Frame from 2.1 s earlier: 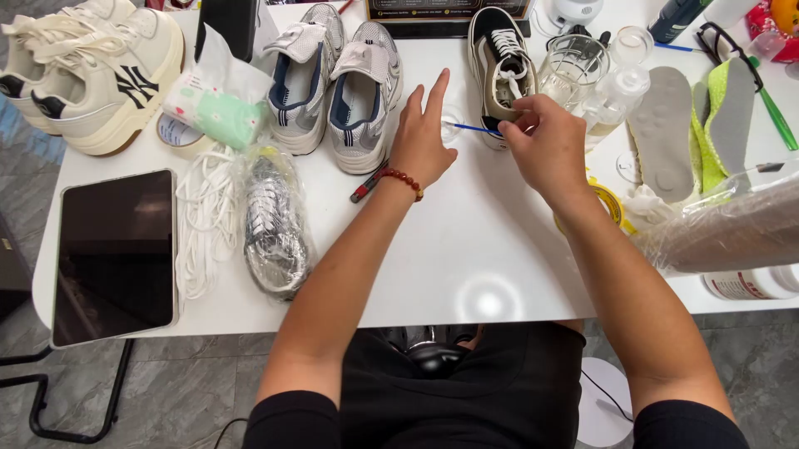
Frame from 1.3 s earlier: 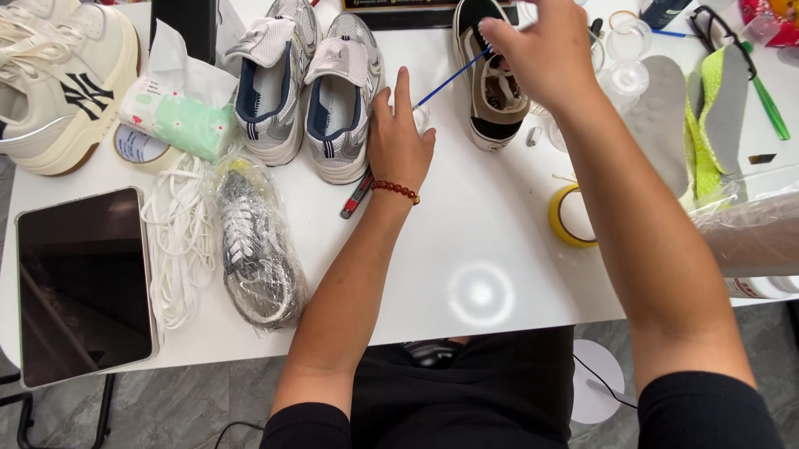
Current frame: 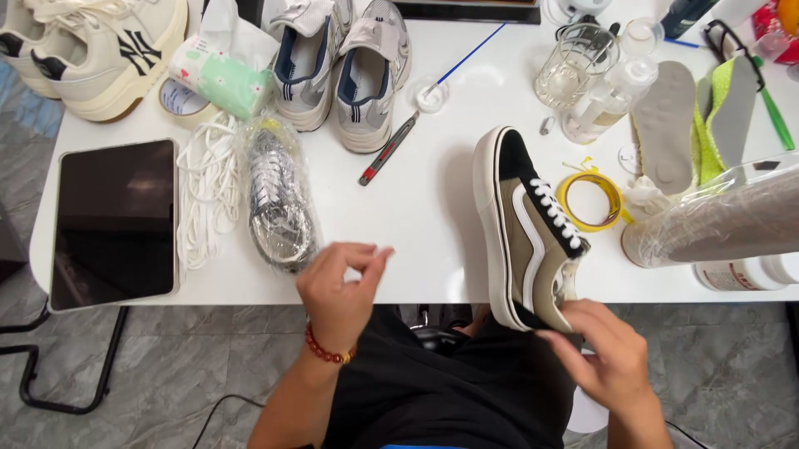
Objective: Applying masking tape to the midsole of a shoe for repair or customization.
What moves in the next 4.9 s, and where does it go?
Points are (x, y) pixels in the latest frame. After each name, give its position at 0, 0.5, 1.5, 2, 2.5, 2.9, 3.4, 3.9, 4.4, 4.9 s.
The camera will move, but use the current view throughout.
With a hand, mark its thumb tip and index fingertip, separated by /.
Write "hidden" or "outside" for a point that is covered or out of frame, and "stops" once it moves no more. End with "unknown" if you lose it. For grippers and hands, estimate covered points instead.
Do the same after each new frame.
olive and black sneaker: (529, 231) (452, 320) (448, 294) (442, 299) (456, 294) stops
yellow masking tape roll: (589, 201) (589, 201) (607, 220) (569, 260) (566, 272) (548, 269) (561, 266) (541, 290) (530, 313) (449, 392)
large roll of clear plastic wrap: (718, 218) (718, 218) (718, 218) (718, 218) (718, 218) (784, 289) (704, 252) (687, 233) stops
left hand: (383, 246)/(368, 259) (385, 244)/(439, 229) (404, 225)/(410, 203) (404, 225)/(408, 206) (507, 296)/(528, 265) (515, 286)/(514, 289) (526, 302)/(529, 283) (494, 328)/(499, 310) (483, 343)/(488, 326) (411, 440)/(413, 419)
right hand: (542, 331)/(556, 313) (491, 421)/(497, 405) (599, 249)/(605, 236) (565, 287)/(560, 272) (579, 318)/(599, 306) (770, 291)/outside (662, 273)/(755, 262) (660, 277)/outside (580, 318)/(588, 302) (524, 394)/(508, 363)

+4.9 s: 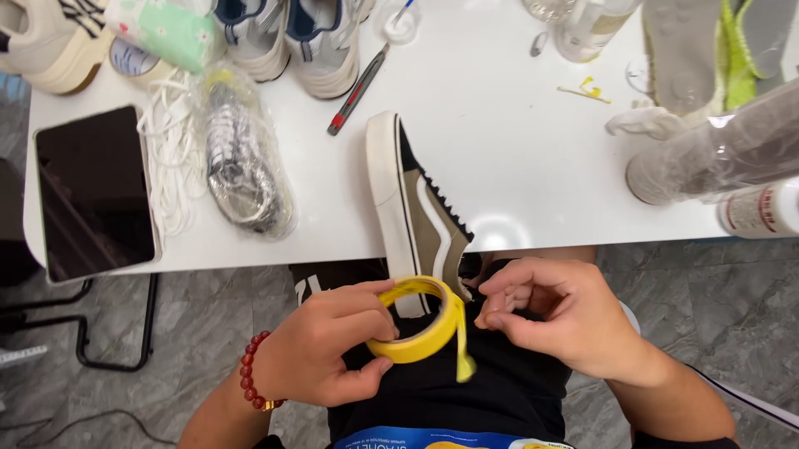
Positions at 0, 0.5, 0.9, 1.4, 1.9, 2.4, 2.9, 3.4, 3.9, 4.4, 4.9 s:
yellow masking tape roll: (412, 318) (390, 359) (396, 379) (398, 356) (388, 351) (387, 344) (361, 324) (369, 305) (372, 293) (369, 290) (362, 284)
torn strip of yellow tape: hidden hidden hidden hidden hidden hidden (515, 227) (597, 84) (594, 76) (599, 71) (604, 64)
left hand: (380, 364)/(380, 345) (363, 414)/(360, 395) (398, 403)/(418, 358) (417, 361)/(411, 354) (409, 355)/(403, 354) (405, 351)/(405, 351) (367, 308)/(373, 308) (354, 304)/(362, 299) (359, 295)/(366, 289) (357, 292)/(364, 288) (352, 278)/(358, 273)
right hand: (500, 320)/(485, 291) (462, 344)/(459, 343) (444, 362)/(442, 357) (432, 356)/(427, 341) (425, 353)/(426, 341) (421, 352)/(420, 343) (546, 217)/(541, 215) (619, 55)/(613, 46) (617, 72)/(636, 54) (602, 72)/(598, 70) (633, 55)/(624, 45)

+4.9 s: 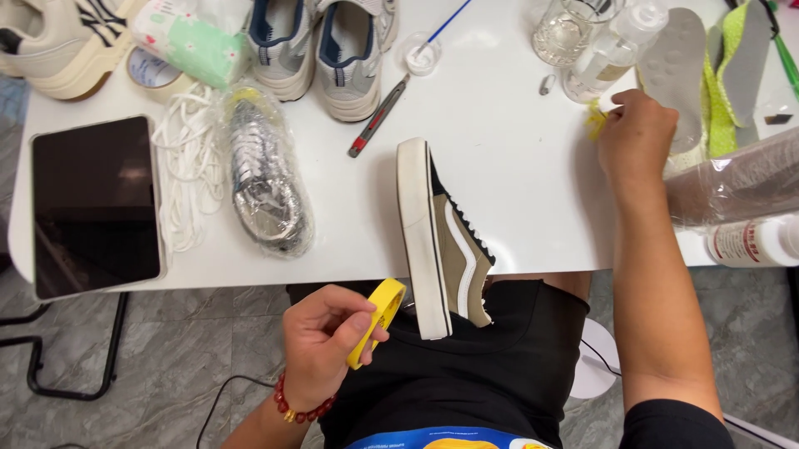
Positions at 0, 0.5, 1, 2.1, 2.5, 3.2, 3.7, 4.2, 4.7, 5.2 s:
olive and black sneaker: (443, 243) (443, 243) (443, 243) (443, 243) (443, 243) (443, 243) (421, 343) (417, 371) (419, 362) (426, 359)
yellow masking tape roll: (377, 322) (380, 326) (402, 316) (457, 336) (478, 355) (515, 368) (524, 445) outside outside outside
left hand: (365, 314)/(370, 310) (368, 320)/(376, 317) (395, 303)/(403, 298) (433, 299)/(435, 293) (473, 312)/(469, 307) (396, 162)/(376, 135) (390, 316)/(392, 260) (408, 352)/(395, 299) (427, 377)/(402, 308) (435, 384)/(407, 312)
right hand: (621, 114)/(613, 105) (614, 127)/(613, 115) (502, 228)/(503, 195) (462, 305)/(447, 275) (469, 345)/(461, 305) (505, 314)/(491, 324) (498, 400)/(488, 392) (457, 394)/(453, 399) (451, 388)/(451, 399) (455, 389)/(458, 404)

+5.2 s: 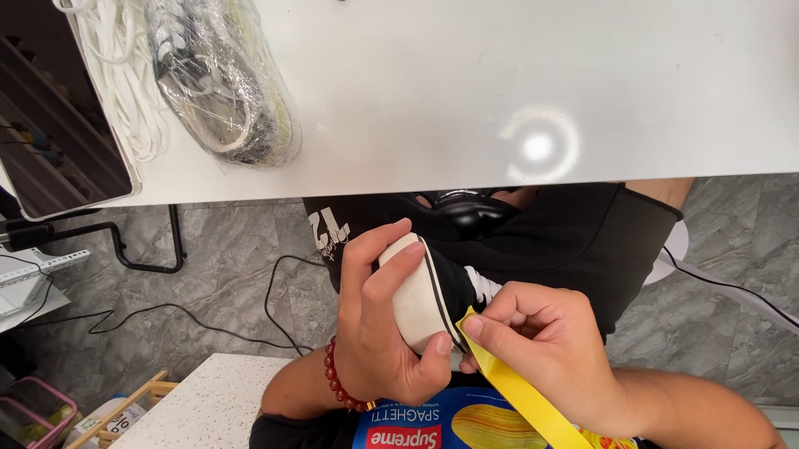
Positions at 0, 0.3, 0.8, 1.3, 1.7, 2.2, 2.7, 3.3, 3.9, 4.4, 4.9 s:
olive and black sneaker: (437, 297) (441, 292) (450, 284) (437, 278) (430, 279) (431, 279) (435, 275) (438, 268) (434, 271) (438, 268) (447, 269)
yellow masking tape roll: (534, 405) (532, 401) (532, 403) (529, 400) (527, 399) (518, 401) (516, 403) (506, 402) stops
left hand: (445, 330)/(409, 244) (448, 331)/(412, 245) (446, 320)/(417, 241) (427, 337)/(453, 314) (425, 343)/(450, 308) (418, 342)/(433, 309) (419, 334)/(433, 301) (438, 309)/(431, 298) (432, 307)/(428, 302) (437, 309)/(430, 302) (442, 317)/(429, 301)
right hand: (476, 323)/(479, 338) (475, 323)/(476, 337) (467, 325)/(477, 339) (459, 319)/(466, 333) (453, 314)/(455, 328) (455, 332)/(441, 331) (452, 334)/(459, 345) (449, 327)/(454, 336) (446, 321)/(451, 328) (450, 324)/(455, 333) (454, 331)/(459, 339)

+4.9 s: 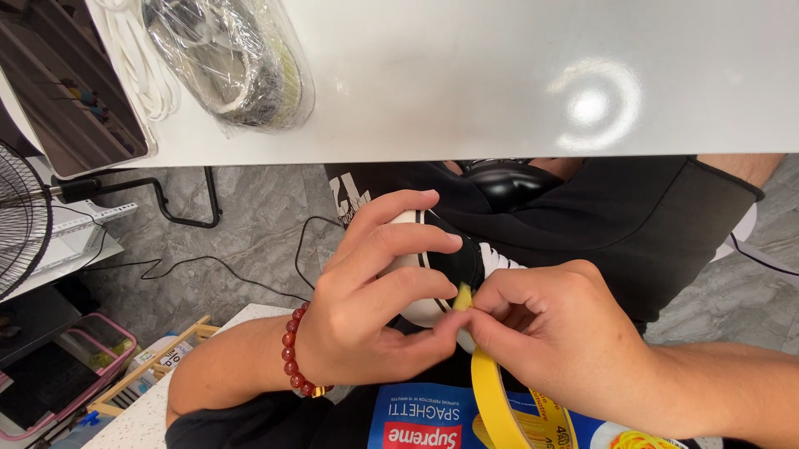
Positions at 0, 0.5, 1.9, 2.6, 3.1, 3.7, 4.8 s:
olive and black sneaker: (452, 267) (457, 266) (446, 272) (450, 277) (455, 276) (452, 269) (444, 251)
yellow masking tape roll: (519, 405) (520, 406) (503, 404) (533, 384) (534, 388) (530, 385) (546, 397)
left hand: (453, 309)/(437, 293) (446, 286)/(434, 284) (455, 283)/(427, 223) (449, 303)/(403, 212) (476, 332)/(413, 222) (464, 304)/(410, 215) (459, 276)/(395, 196)
right hand: (468, 322)/(473, 330) (463, 316)/(469, 324) (475, 335)/(471, 325) (491, 336)/(495, 347) (494, 332)/(498, 346) (478, 324)/(491, 345) (503, 331)/(484, 329)

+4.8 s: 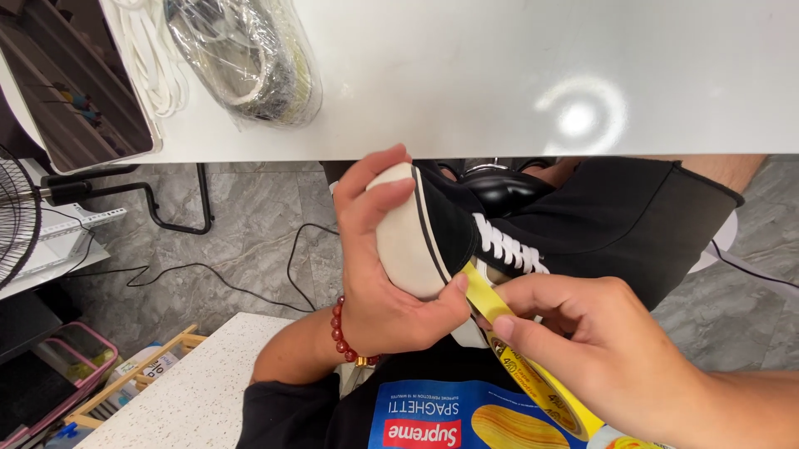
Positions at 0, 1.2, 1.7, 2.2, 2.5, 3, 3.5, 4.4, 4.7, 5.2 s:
olive and black sneaker: (447, 243) (454, 234) (457, 281) (480, 269) (486, 267) (491, 266) (491, 267) (489, 270) (495, 271) (498, 270)
yellow masking tape roll: (544, 389) (568, 390) (552, 402) (546, 405) (551, 411) (570, 409) (559, 411) (546, 402) (539, 404) (536, 405)
left hand: (460, 269)/(402, 188) (444, 208)/(370, 102) (466, 277)/(461, 228) (489, 317)/(485, 286) (479, 301)/(483, 288) (466, 292)/(481, 269) (474, 306)/(468, 279) (461, 293)/(458, 281) (463, 286)/(459, 276) (460, 284)/(459, 275)
right hand: (502, 325)/(483, 324) (540, 339)/(509, 315) (504, 303)/(485, 315) (501, 315)/(491, 311) (495, 325)/(492, 315) (495, 314)/(499, 335) (480, 318)/(494, 344) (490, 324)/(500, 318) (489, 323)/(501, 333) (478, 323)/(495, 330)

